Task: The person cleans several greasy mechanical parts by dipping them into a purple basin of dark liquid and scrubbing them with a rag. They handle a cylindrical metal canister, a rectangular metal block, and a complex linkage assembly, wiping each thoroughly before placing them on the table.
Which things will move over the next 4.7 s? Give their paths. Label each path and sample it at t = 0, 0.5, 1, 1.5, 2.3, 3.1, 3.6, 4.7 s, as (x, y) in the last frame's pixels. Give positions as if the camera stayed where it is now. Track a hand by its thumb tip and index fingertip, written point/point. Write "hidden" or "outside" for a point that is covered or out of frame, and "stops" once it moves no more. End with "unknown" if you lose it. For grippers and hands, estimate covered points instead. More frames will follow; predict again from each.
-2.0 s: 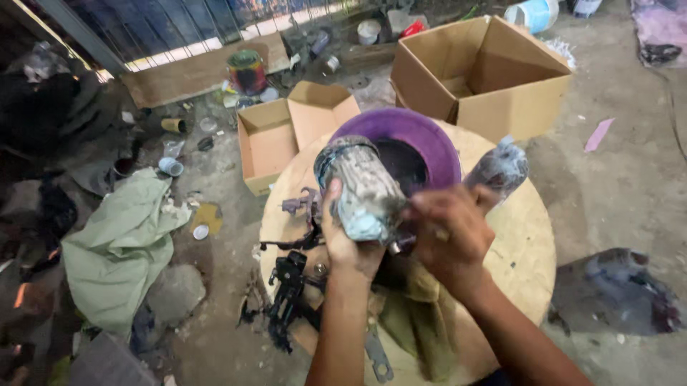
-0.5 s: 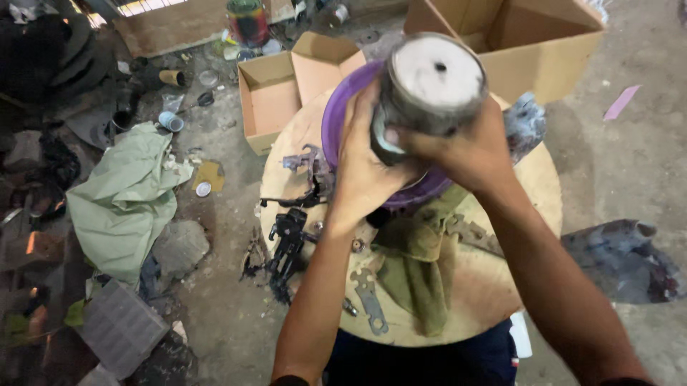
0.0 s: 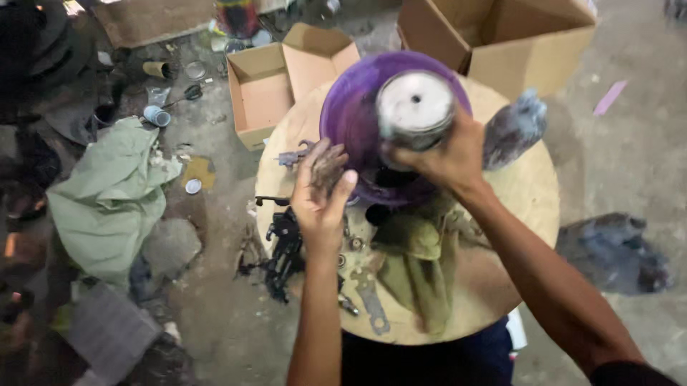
large metal paint cup with dark lid: (413, 118) (442, 121) (416, 121) (418, 131) (374, 147) (551, 154) (566, 167) (546, 144)
small blue-grey paint cup: (514, 130) (514, 130) (514, 130) (514, 130) (514, 130) (514, 130) (514, 130) (510, 95)
left hand: (351, 177)/(326, 146) (390, 169)/(363, 126) (425, 180)/(361, 96) (421, 184)/(365, 102) (358, 177)/(323, 119) (410, 198)/(414, 125) (403, 170)/(404, 126) (411, 173)/(408, 131)
right hand: (400, 149)/(427, 104) (395, 144)/(425, 96) (393, 155)/(419, 103) (397, 159)/(425, 96) (420, 206)/(464, 92) (538, 194)/(607, 123) (536, 181)/(602, 147) (515, 61)/(521, 53)

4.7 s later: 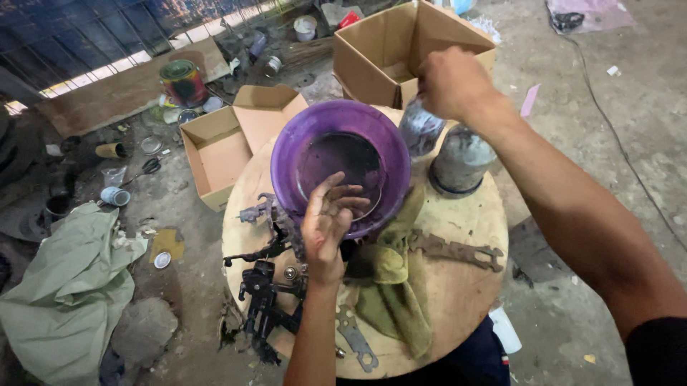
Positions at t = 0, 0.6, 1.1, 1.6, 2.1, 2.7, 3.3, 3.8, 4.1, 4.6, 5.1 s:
small blue-grey paint cup: (422, 125) (319, 185) (331, 208) (351, 209) (349, 212) (303, 195) (311, 196) (304, 195) (309, 204) (331, 215) (334, 211)
large flat notched wrench: (456, 251) (456, 251) (456, 251) (456, 251) (456, 251) (456, 251) (456, 251) (456, 251) (438, 256) (303, 167) (310, 167)
left hand: (347, 214)/(339, 174) (358, 217)/(340, 176) (363, 234)/(313, 185) (358, 222)/(317, 183) (359, 230)/(323, 184) (274, 200)/(310, 179) (275, 198)/(312, 177) (284, 201)/(317, 186) (269, 200)/(319, 183) (295, 201)/(326, 186) (299, 201)/(327, 187)
right hand: (422, 95)/(425, 88) (378, 218)/(380, 199) (364, 263)/(373, 174) (336, 224)/(361, 172) (345, 228)/(365, 174) (420, 239)/(423, 213) (407, 214)/(409, 190) (443, 259)/(446, 231) (467, 266)/(471, 247) (347, 180)/(361, 164) (360, 171)/(374, 173)

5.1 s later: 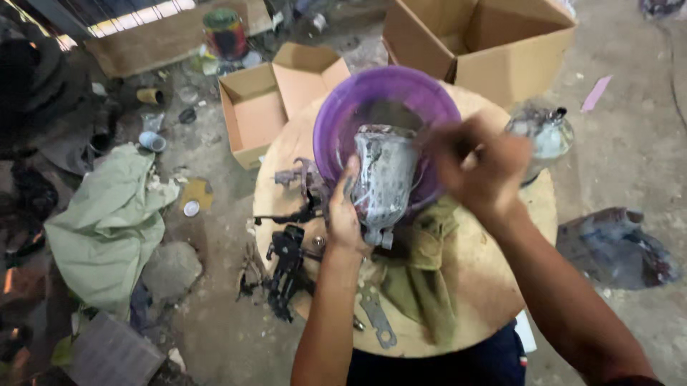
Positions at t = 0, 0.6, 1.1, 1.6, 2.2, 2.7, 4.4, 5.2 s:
small blue-grey paint cup: (384, 179) (339, 161) (345, 164) (410, 166) (551, 46) (490, 93) (502, 100) (502, 100)
large flat notched wrench: (397, 118) (545, 262) stops
left hand: (349, 164)/(379, 153) (319, 169)/(348, 144) (322, 187)/(351, 136) (419, 195)/(390, 148) (482, 211)/(455, 147) (435, 172)/(419, 145) (438, 205)/(432, 152) (418, 181)/(378, 127)
right hand: (425, 138)/(441, 141) (483, 246)/(489, 231) (383, 236)/(392, 211) (454, 211)/(461, 181) (559, 83)/outside (499, 99)/(509, 50) (454, 152)/(410, 115) (568, 224)/(440, 137)

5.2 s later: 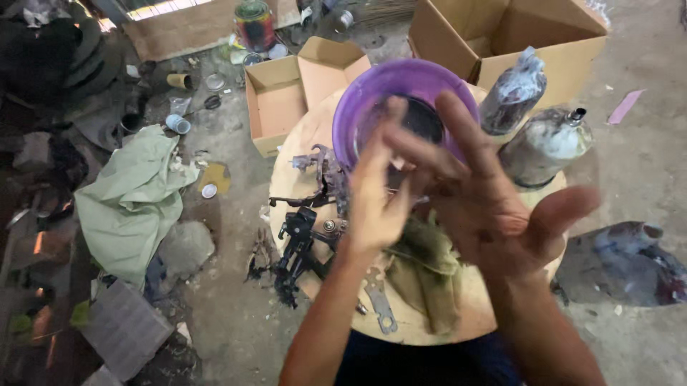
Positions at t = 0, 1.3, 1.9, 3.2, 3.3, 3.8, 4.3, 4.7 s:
silver spray gun body: (325, 172) (391, 127) (349, 148) (358, 165) (357, 163) (358, 165) (382, 162) (396, 158)
olive green rag: (426, 268) (426, 268) (426, 268) (430, 235) (429, 235) (429, 238) (437, 231) (449, 233)
left hand: (424, 160)/(389, 104) (368, 143)/(326, 93) (348, 164)/(353, 152) (347, 173)/(357, 165) (346, 173)/(358, 167) (347, 172)/(361, 167) (373, 161)/(386, 163) (392, 154)/(404, 163)
right hand: (563, 195)/(446, 111) (403, 179)/(401, 142) (476, 186)/(498, 195) (399, 175)/(397, 165) (401, 174)/(395, 161) (402, 177)/(393, 172) (414, 139)/(418, 119) (420, 145)/(417, 133)

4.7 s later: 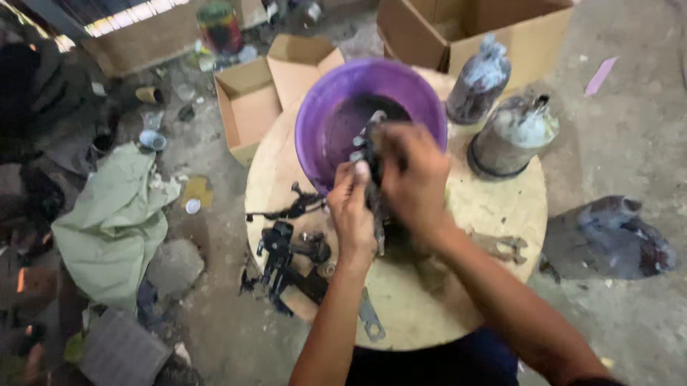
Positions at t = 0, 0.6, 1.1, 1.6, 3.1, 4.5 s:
silver spray gun body: (369, 166) (370, 148) (369, 148) (365, 155) (346, 155) (353, 153)
olive green rag: (416, 252) (442, 226) (440, 223) (439, 222) (394, 229) (434, 232)
left hand: (360, 166)/(375, 173) (351, 165)/(369, 171) (350, 168)/(367, 168) (352, 165)/(365, 171) (314, 163)/(339, 157) (330, 171)/(352, 172)
right hand: (386, 157)/(381, 145) (385, 164)/(380, 150) (381, 165)/(377, 152) (381, 163)/(378, 149) (384, 186)/(380, 175) (366, 180)/(367, 174)

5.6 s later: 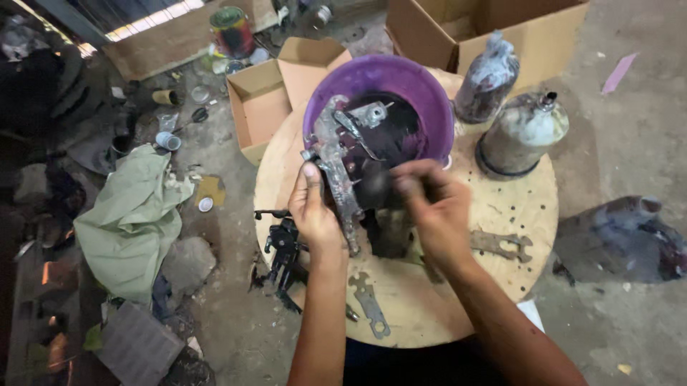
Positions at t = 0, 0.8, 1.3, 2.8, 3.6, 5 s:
large flat notched wrench: (496, 243) (496, 243) (496, 243) (498, 282) (485, 205) hidden
silver spray gun body: (336, 155) (349, 149) (353, 163) (356, 171) (365, 179) (395, 175)
olive green rag: (392, 225) (440, 225) (445, 228) (430, 234) (430, 234) (468, 207)
left hand: (307, 169)/(323, 154) (323, 168)/(339, 165) (328, 180)/(337, 174) (325, 185)/(336, 171) (335, 187)/(344, 171) (409, 212)/(372, 186)
right hand: (402, 181)/(397, 178) (387, 207)/(369, 196) (383, 213)/(367, 202) (489, 288)/(503, 258) (480, 225)/(483, 200) (480, 196)/(449, 192)

